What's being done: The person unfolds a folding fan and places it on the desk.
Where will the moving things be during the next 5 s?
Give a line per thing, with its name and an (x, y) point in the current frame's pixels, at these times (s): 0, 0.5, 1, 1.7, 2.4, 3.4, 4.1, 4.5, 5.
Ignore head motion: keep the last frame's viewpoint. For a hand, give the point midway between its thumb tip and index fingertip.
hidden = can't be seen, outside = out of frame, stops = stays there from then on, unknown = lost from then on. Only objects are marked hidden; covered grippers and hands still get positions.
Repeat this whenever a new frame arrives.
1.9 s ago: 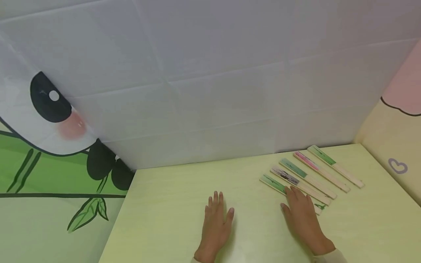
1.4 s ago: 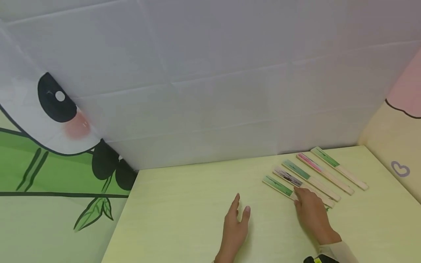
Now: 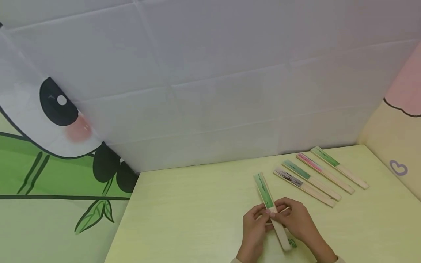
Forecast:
green folding fan with tassel: (273, 210) (268, 207) (263, 196) (255, 187) (221, 190) (174, 199) (174, 202) stops
left hand: (264, 206) (256, 207) (240, 204) (224, 204) (189, 212) (143, 215) (142, 220) (154, 219) (186, 222)
right hand: (265, 208) (267, 203) (275, 195) (277, 196) (242, 199) (190, 205) (194, 212) (214, 210) (238, 212)

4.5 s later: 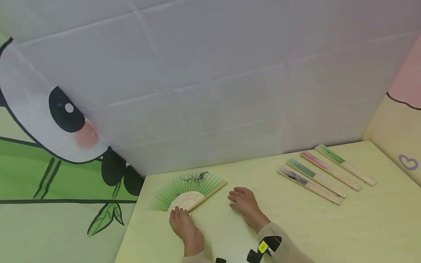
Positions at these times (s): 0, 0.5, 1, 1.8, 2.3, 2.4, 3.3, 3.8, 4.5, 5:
grey floral folding fan: (309, 185) (309, 185) (309, 185) (309, 185) (309, 190) (309, 192) (281, 206) (275, 197) (263, 188) (257, 184)
left hand: (171, 211) (202, 207) (224, 203) (257, 196) (270, 198) (273, 199) (275, 203) (263, 201) (242, 199) (232, 200)
right hand: (227, 192) (249, 189) (277, 188) (307, 186) (307, 191) (306, 193) (277, 206) (278, 199) (279, 193) (275, 193)

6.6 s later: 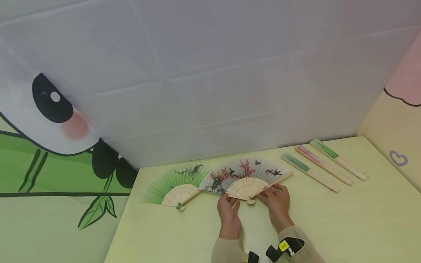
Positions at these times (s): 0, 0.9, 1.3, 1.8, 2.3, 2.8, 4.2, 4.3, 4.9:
pale mint folding fan: (310, 172) (310, 172) (310, 172) (311, 175) (304, 182) (300, 189) (291, 185) (291, 185) (296, 190)
left hand: (223, 191) (248, 190) (270, 189) (282, 185) (293, 183) (294, 185) (266, 198) (264, 199) (260, 205)
right hand: (262, 185) (303, 175) (308, 173) (308, 176) (301, 185) (295, 187) (308, 195) (308, 198) (311, 204)

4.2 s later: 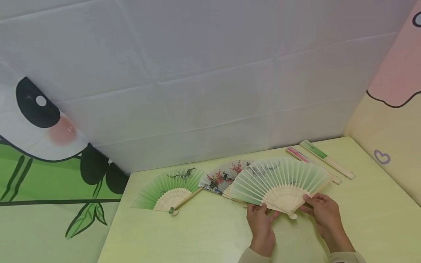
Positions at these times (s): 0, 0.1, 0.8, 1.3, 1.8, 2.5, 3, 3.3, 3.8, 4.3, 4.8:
pale mint folding fan: (282, 186) (282, 186) (286, 191) (295, 198) (298, 201) (305, 200) stops
pink and white folding fan: (309, 161) (309, 161) (309, 161) (309, 161) (309, 161) (309, 161) (314, 165) (314, 165) (315, 166) (316, 165) (301, 179)
left hand: (258, 199) (257, 201) (253, 207) (263, 217) (265, 223) (285, 190) (293, 182) (297, 179) (297, 179) (291, 181) (286, 181)
right hand: (298, 195) (299, 197) (302, 204) unknown

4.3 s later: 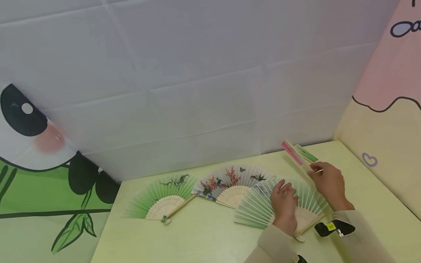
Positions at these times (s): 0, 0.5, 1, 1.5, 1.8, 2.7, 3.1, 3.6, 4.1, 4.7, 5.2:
pink and white folding fan: (307, 168) (293, 183) (282, 199) (265, 195) (251, 195) (220, 198) (208, 205) (202, 216) (200, 223) stops
left hand: (284, 184) (279, 185) (275, 195) (255, 201) (233, 205) (191, 218) (179, 228) (171, 238) (166, 251) (171, 246) (197, 228)
right hand: (302, 169) (290, 186) (277, 197) (267, 198) (260, 200) (234, 209) (224, 215) (218, 224) (219, 230) (231, 232) (248, 213)

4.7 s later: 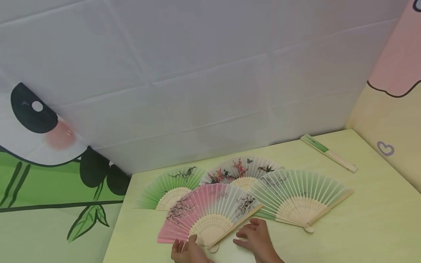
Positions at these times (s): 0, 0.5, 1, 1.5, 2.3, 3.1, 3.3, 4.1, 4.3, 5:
green bamboo folding fan: (328, 153) (328, 153) (328, 153) (328, 153) (328, 153) (328, 153) (328, 153) (327, 157) (327, 155) (304, 179)
left hand: (181, 236) (205, 220) (235, 205) (254, 196) (277, 187) (293, 179) (294, 178) (301, 174) (298, 175) (295, 178)
right hand: (238, 223) (254, 205) (280, 186) (302, 169) (322, 155) (325, 151) (325, 153) (321, 158) (320, 156) (299, 179)

